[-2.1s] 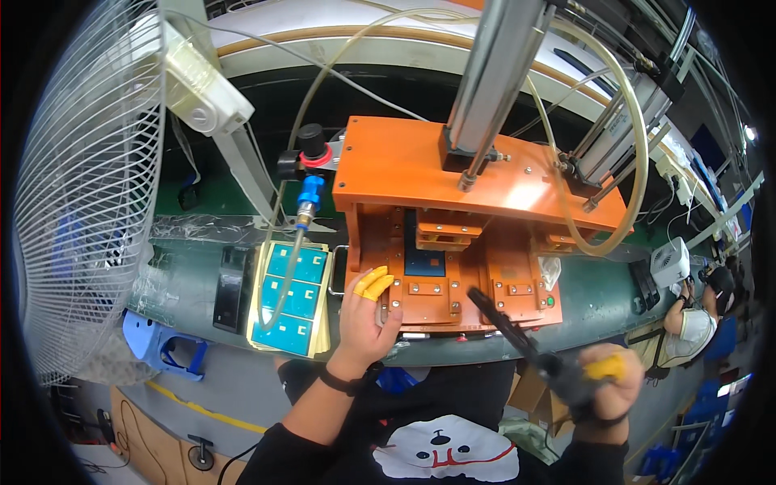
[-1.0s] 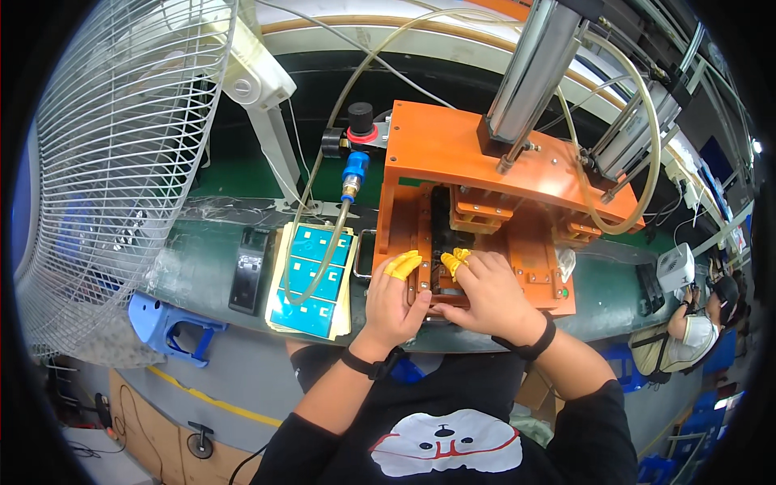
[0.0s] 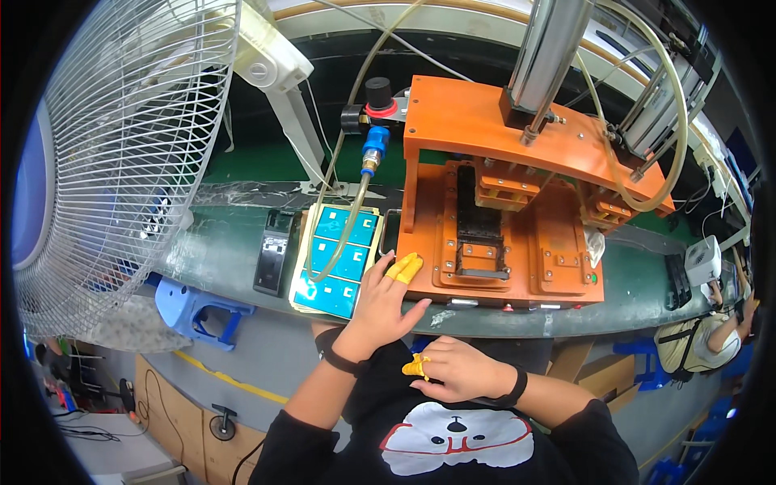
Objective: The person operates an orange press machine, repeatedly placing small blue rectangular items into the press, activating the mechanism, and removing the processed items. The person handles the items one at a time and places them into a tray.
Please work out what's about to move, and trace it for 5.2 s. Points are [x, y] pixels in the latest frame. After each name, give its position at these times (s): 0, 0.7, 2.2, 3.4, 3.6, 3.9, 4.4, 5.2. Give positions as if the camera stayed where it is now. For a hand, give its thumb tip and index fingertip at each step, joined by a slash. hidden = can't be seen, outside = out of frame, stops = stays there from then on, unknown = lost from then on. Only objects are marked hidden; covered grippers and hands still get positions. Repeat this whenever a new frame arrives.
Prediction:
black plastic phone frame: [480, 230] [480, 230] [480, 230] [624, 287] [619, 275] [606, 256] [608, 247] [611, 266]
blue adhesive film: [325, 295] [328, 299] [276, 342] [458, 215] [457, 219] [456, 222] [475, 225] [475, 225]
left hand: [422, 303]/[416, 266] [359, 320]/[346, 299] [253, 343]/[249, 324] [440, 184]/[439, 165] [444, 193]/[442, 173] [444, 194]/[443, 172] [429, 269]/[423, 235] [442, 267]/[430, 234]
right hand: [415, 387]/[427, 376] [378, 340]/[374, 309] [433, 337]/[431, 314] [625, 334]/[622, 326] [619, 318]/[615, 310] [610, 292]/[603, 290] [601, 230]/[602, 226] [612, 212]/[614, 202]

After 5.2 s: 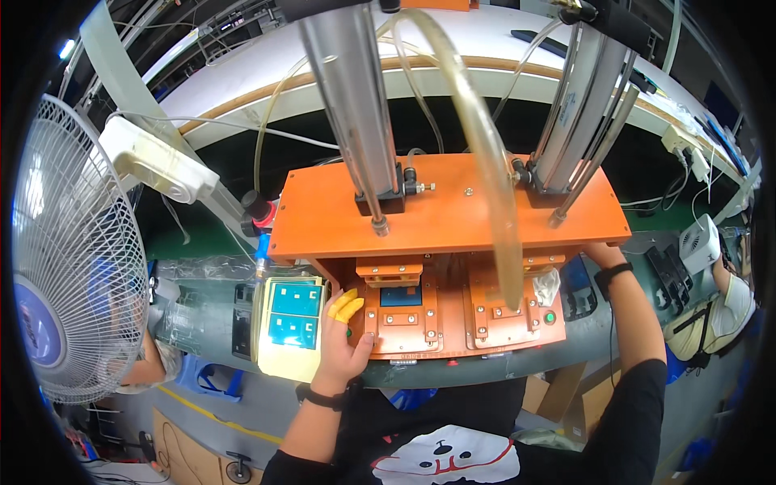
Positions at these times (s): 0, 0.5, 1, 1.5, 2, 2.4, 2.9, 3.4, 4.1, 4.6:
black plastic phone frame: hidden [595, 371] [402, 305] [395, 295] [401, 312] [401, 312] [401, 312] [401, 312] [597, 312] [597, 281]
blue adhesive film: [292, 331] [292, 331] [292, 331] [292, 331] [292, 331] [294, 329] [250, 302] [267, 417] [392, 307] [393, 280]
left hand: [374, 333]/[360, 303] [382, 333]/[366, 298] [367, 321]/[360, 292] [360, 326]/[358, 301] [354, 360]/[344, 335] [324, 351]/[312, 333] [231, 299]/[231, 303] [238, 402]/[242, 399] [370, 266]/[373, 249] [375, 246]/[375, 229]
right hand: [580, 226]/[581, 215] [652, 404]/[659, 369] [438, 355]/[434, 342] [401, 352]/[405, 313] [374, 423]/[369, 407] [344, 408]/[342, 395] [342, 408]/[338, 394] [401, 371]/[402, 351] [638, 354]/[633, 348] [567, 219]/[558, 217]

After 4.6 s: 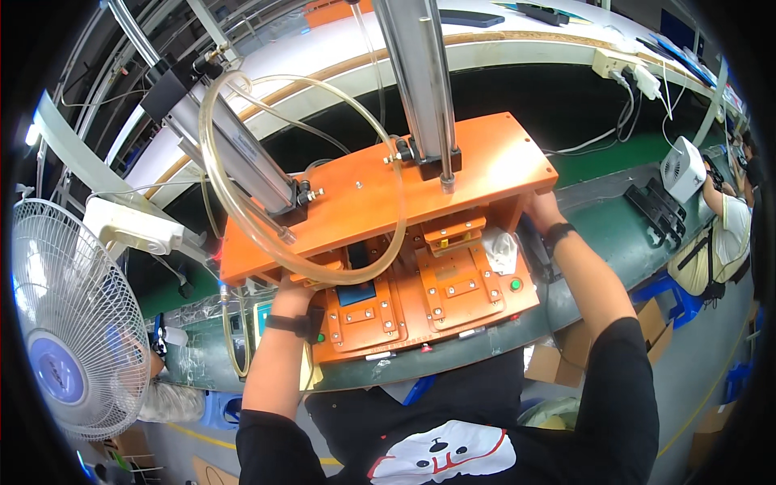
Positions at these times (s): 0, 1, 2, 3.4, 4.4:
black plastic phone frame: [567, 236] [558, 192] hidden hidden hidden
black plastic phone frame: hidden hidden [575, 231] [358, 286] [356, 300]
left hand: [335, 254]/[332, 238] [319, 290]/[314, 274] [331, 331]/[331, 311] [325, 317]/[327, 304] [333, 365]/[319, 345]
right hand: [524, 181]/[517, 182] [563, 213]/[583, 191] [597, 232]/[596, 233] [378, 342]/[375, 310] [385, 417]/[395, 408]

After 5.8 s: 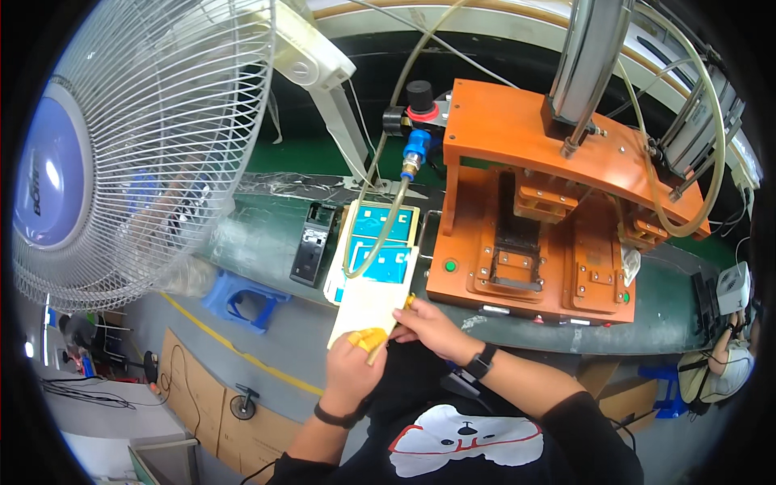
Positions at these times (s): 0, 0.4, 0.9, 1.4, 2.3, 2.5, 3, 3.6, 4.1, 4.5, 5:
black plastic phone frame: [518, 236] [518, 236] [518, 236] [518, 236] [542, 254] [623, 327] [645, 265] hidden hidden hidden hidden
black plastic phone frame: [313, 244] [313, 244] [313, 244] [313, 244] [313, 244] [313, 244] [313, 244] [313, 244] [311, 233] [290, 255] [439, 386]
blue adhesive film: hidden [383, 308] [462, 340] [502, 367] [472, 306] [491, 267] [481, 224] [514, 229] stops
yellow backing sheet: [371, 303] [391, 314] [514, 346] [543, 460] hidden hidden hidden hidden hidden hidden hidden
left hand: [384, 344]/[381, 337] [419, 350]/[406, 324] [414, 337]/[417, 327] [465, 359]/[471, 349] [458, 271]/[462, 256] [493, 225]/[493, 202] [472, 193]/[472, 173] [457, 275]/[465, 247] [317, 255]/[288, 239] [302, 283]/[276, 266] [438, 389]/[402, 359]
right hand: [393, 315]/[386, 311] [403, 346]/[404, 338] [535, 354]/[532, 348] [551, 477]/outside [569, 290]/[582, 287] [681, 342]/[680, 332] [655, 301]/[649, 297] [627, 261]/[622, 261] [653, 330]/[652, 320] [494, 365]/[485, 342] [470, 408]/[451, 384]

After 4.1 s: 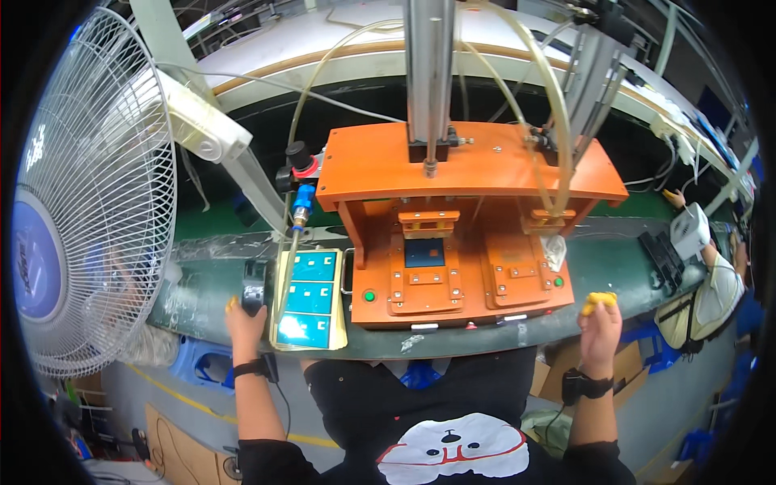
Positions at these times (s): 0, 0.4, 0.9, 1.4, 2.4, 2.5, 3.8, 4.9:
black plastic phone frame: [253, 289] [237, 311] [380, 404] [428, 275] [427, 258] [427, 258] [424, 267] [591, 248]
blue adhesive film: [303, 331] [303, 331] [303, 331] [308, 330] [314, 328] [313, 329] [375, 381] [406, 248]
left hand: [263, 308]/[234, 298] [253, 336]/[227, 324] [391, 409]/[346, 387] [335, 345]/[320, 325] [319, 328]/[311, 319] [318, 327]/[311, 319] [352, 370]/[357, 345] [391, 224]/[390, 211]
right hand: [598, 304]/[594, 295] [430, 376]/[416, 357] [411, 418]/[390, 401] [459, 326]/[439, 314] [352, 358]/[361, 318] [350, 362]/[357, 324] [434, 313]/[437, 295] [605, 281]/[601, 277]

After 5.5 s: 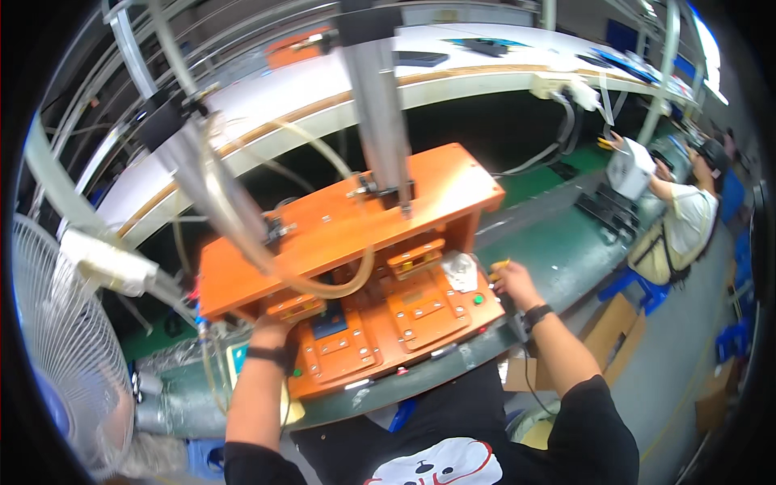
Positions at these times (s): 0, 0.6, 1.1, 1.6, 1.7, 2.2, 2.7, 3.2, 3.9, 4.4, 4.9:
left hand: [317, 295]/[311, 281] outside [233, 476]/[248, 470] [238, 456]/[278, 445] [239, 454]/[285, 441] [269, 450]/[360, 438] [293, 449]/[412, 459] [294, 444]/[409, 456] [254, 431]/[354, 417] [228, 426]/[248, 374] [272, 393]/[271, 366]
right hand: [497, 266]/[492, 267] [510, 298]/[509, 296] [505, 298]/[504, 298] [503, 298]/[503, 301] [503, 299]/[503, 301] [508, 301]/[507, 299] [513, 295]/[513, 292] [513, 297]/[512, 294] [513, 298]/[511, 293] [514, 299]/[513, 294] [501, 263]/[503, 256]

